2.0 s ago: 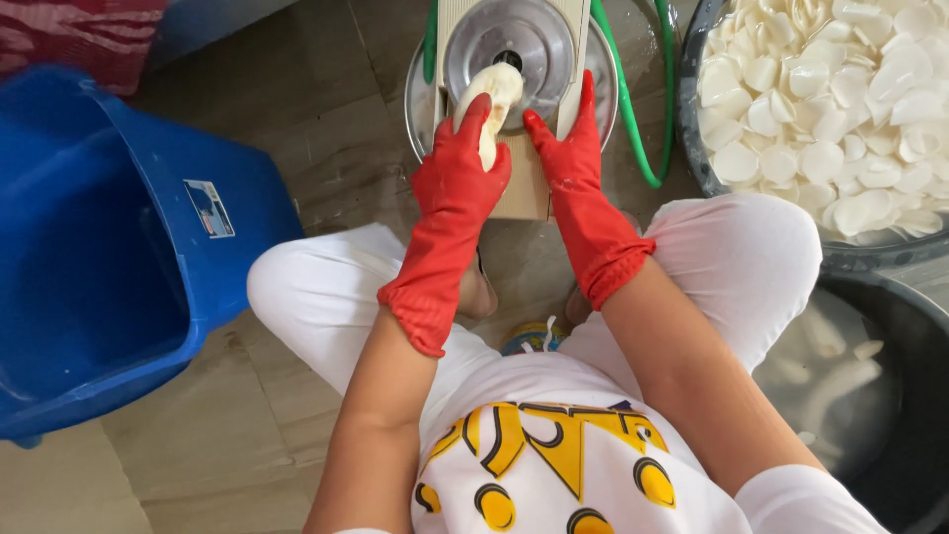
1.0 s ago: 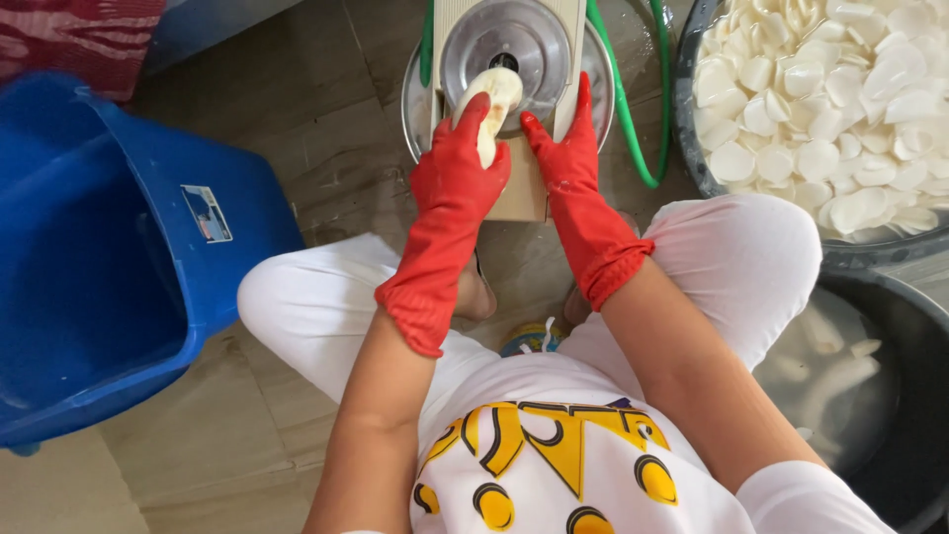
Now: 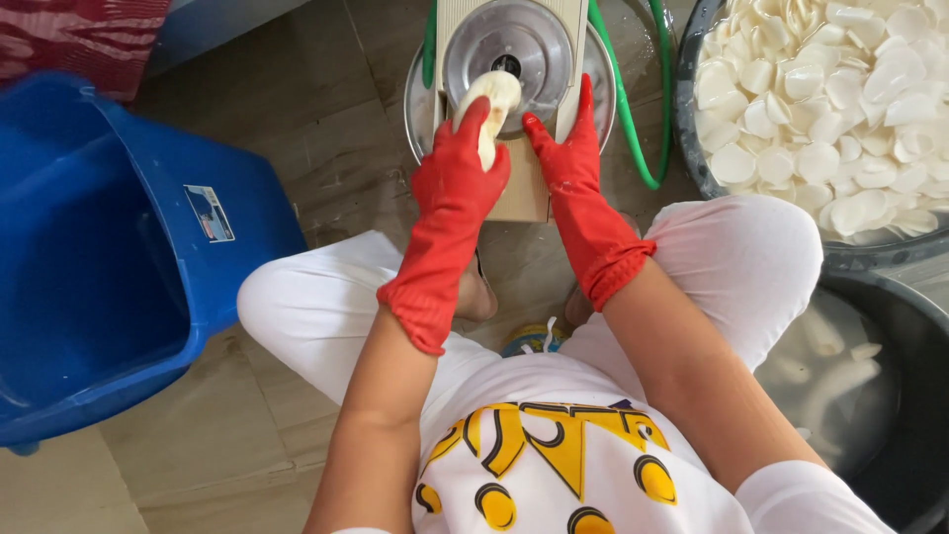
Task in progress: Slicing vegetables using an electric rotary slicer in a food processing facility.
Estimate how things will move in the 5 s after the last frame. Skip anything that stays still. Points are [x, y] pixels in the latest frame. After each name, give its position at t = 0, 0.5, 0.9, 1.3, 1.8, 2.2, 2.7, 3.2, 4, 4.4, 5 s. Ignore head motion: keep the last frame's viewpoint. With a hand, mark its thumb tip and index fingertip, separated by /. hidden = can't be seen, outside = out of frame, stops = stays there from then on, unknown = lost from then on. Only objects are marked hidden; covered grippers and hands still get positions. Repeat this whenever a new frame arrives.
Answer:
peeled white root vegetable: [486, 113] [490, 116] [486, 146] [478, 171] [481, 174] [480, 183] [479, 182] [481, 179] [493, 105] [487, 134] [494, 110]
left hand: [498, 156]/[483, 104] [500, 163]/[487, 112] [496, 184]/[486, 141] [490, 209]/[479, 164] [492, 210]/[480, 164] [492, 217]/[480, 170] [491, 215]/[478, 169] [492, 212]/[478, 166] [505, 150]/[488, 99] [498, 171]/[483, 126] [505, 157]/[489, 106]

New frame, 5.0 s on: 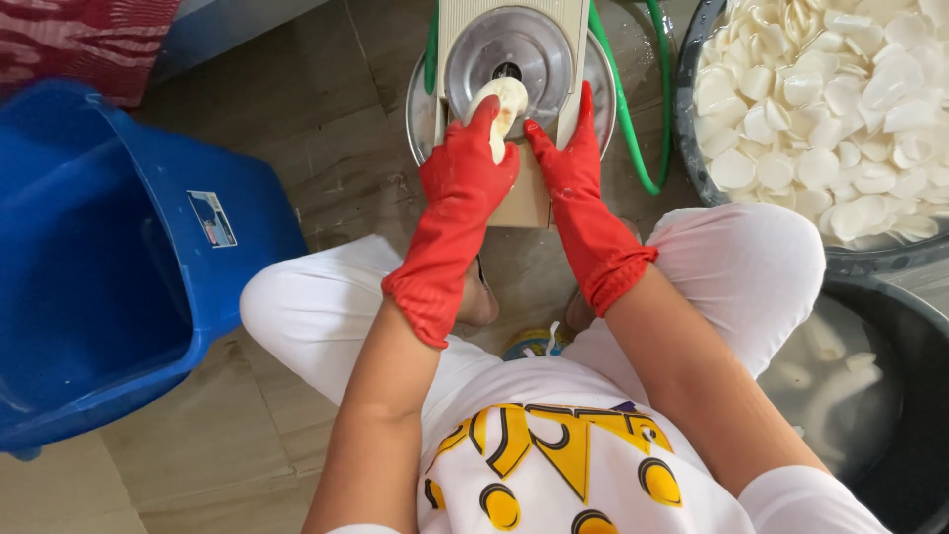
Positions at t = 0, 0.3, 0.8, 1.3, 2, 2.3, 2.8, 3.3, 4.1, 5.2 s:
peeled white root vegetable: [497, 114] [483, 177] [483, 180] [484, 179] [504, 107] [484, 179] [486, 181] [483, 183] [487, 153] [497, 182]
left hand: [507, 160]/[492, 110] [495, 211]/[482, 166] [493, 210]/[481, 167] [495, 212]/[483, 167] [513, 151]/[499, 102] [495, 210]/[483, 166] [496, 211]/[484, 167] [494, 212]/[481, 168] [505, 188]/[469, 130] [502, 214]/[510, 180]
right hand: [529, 132]/[585, 84] [529, 131]/[587, 87] [530, 131]/[588, 87] [530, 131]/[588, 86] [532, 133]/[589, 85] [532, 131]/[590, 86] [531, 131]/[589, 87] [531, 133]/[589, 88] [517, 123]/[511, 94] [539, 128]/[584, 95]

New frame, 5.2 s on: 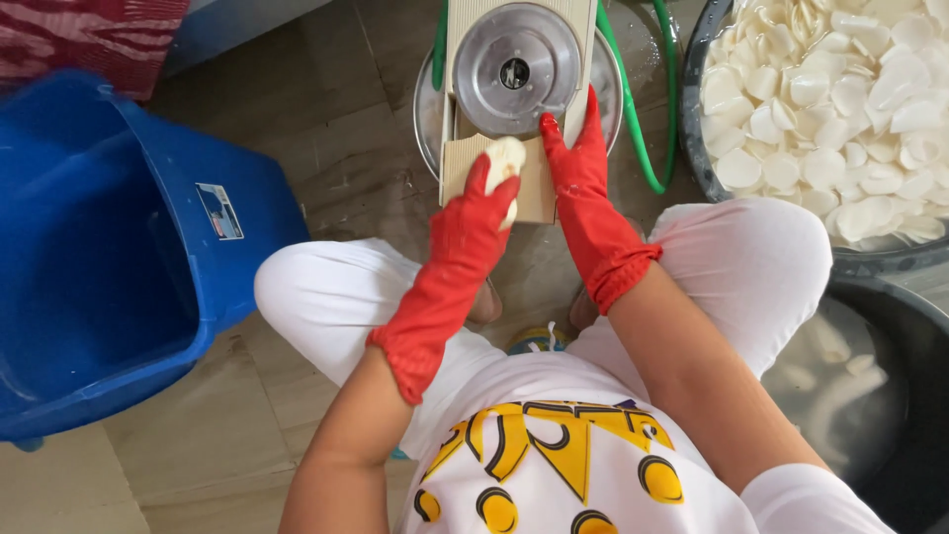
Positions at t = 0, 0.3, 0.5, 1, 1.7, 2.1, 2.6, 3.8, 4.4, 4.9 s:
peeled white root vegetable: [501, 175] [517, 109] [502, 173] [503, 172] [509, 124] [504, 157] [503, 158] [509, 107] [506, 140] [507, 143]
left hand: [505, 207]/[514, 173] [521, 154]/[528, 114] [504, 204]/[515, 170] [503, 201]/[514, 170] [509, 159]/[517, 125] [507, 189]/[515, 161] [507, 189]/[516, 162] [510, 154]/[520, 113] [510, 171]/[519, 141] [510, 175]/[520, 143]

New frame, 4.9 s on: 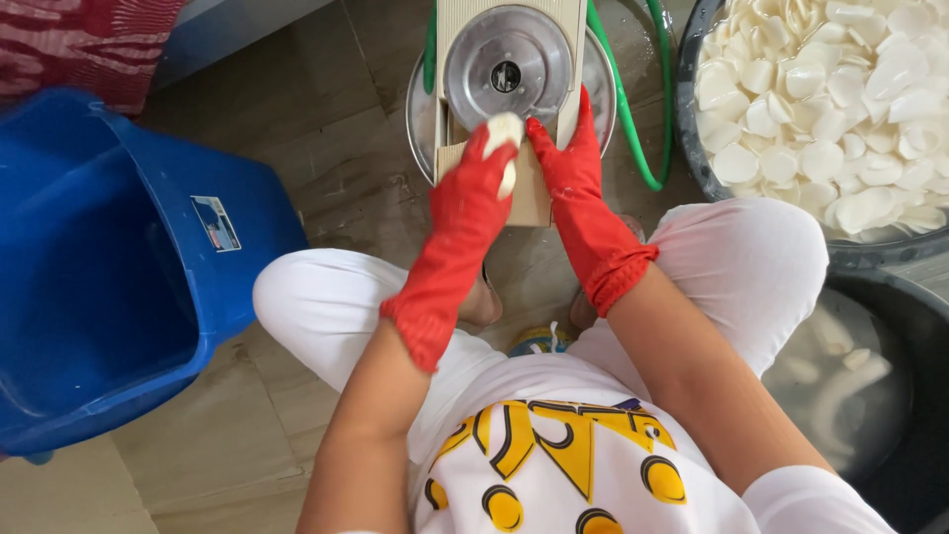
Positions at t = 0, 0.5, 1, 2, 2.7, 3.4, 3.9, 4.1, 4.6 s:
peeled white root vegetable: [501, 150] [498, 154] [500, 143] [494, 179] [499, 148] [503, 125] [501, 128] [491, 190] [495, 193]
left hand: [505, 181]/[514, 150] [504, 183]/[511, 154] [504, 175]/[511, 142] [500, 199]/[510, 170] [506, 169]/[513, 143] [506, 162]/[514, 127] [504, 160]/[512, 125] [500, 208]/[510, 177] [502, 211]/[513, 178]

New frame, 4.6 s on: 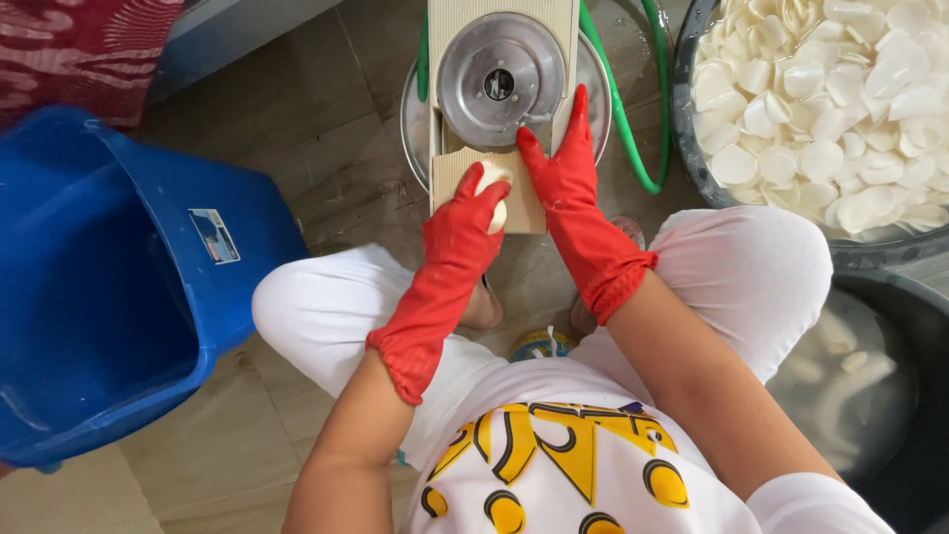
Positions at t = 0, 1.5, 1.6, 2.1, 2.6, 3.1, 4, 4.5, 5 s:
peeled white root vegetable: [489, 193] [489, 186] [494, 149] [494, 149] [495, 150] [497, 153] [491, 167] stops
left hand: [497, 210]/[507, 177] [496, 201]/[507, 168] [500, 165]/[508, 139] [502, 168]/[509, 143] [504, 167]/[509, 144] [504, 179]/[511, 150] [488, 189]/[497, 151] [507, 163]/[473, 148] [496, 176]/[477, 153]

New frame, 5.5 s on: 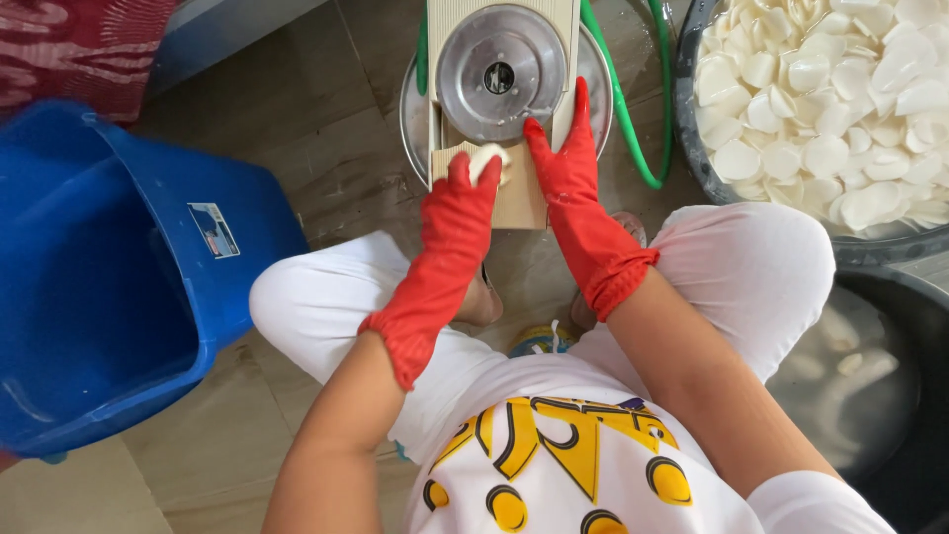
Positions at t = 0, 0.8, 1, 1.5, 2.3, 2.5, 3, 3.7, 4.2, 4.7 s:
peeled white root vegetable: [486, 166] [496, 119] [489, 170] [490, 168] [495, 124] [487, 170] [488, 172] [496, 102] [497, 103] [501, 109]
left hand: [485, 179]/[480, 149] [500, 126]/[478, 108] [499, 179]/[479, 155] [498, 178]/[484, 151] [487, 152]/[498, 110] [500, 176]/[479, 157] [489, 184]/[494, 154] [497, 125]/[499, 89] [509, 105]/[481, 97] [509, 116]/[491, 104]

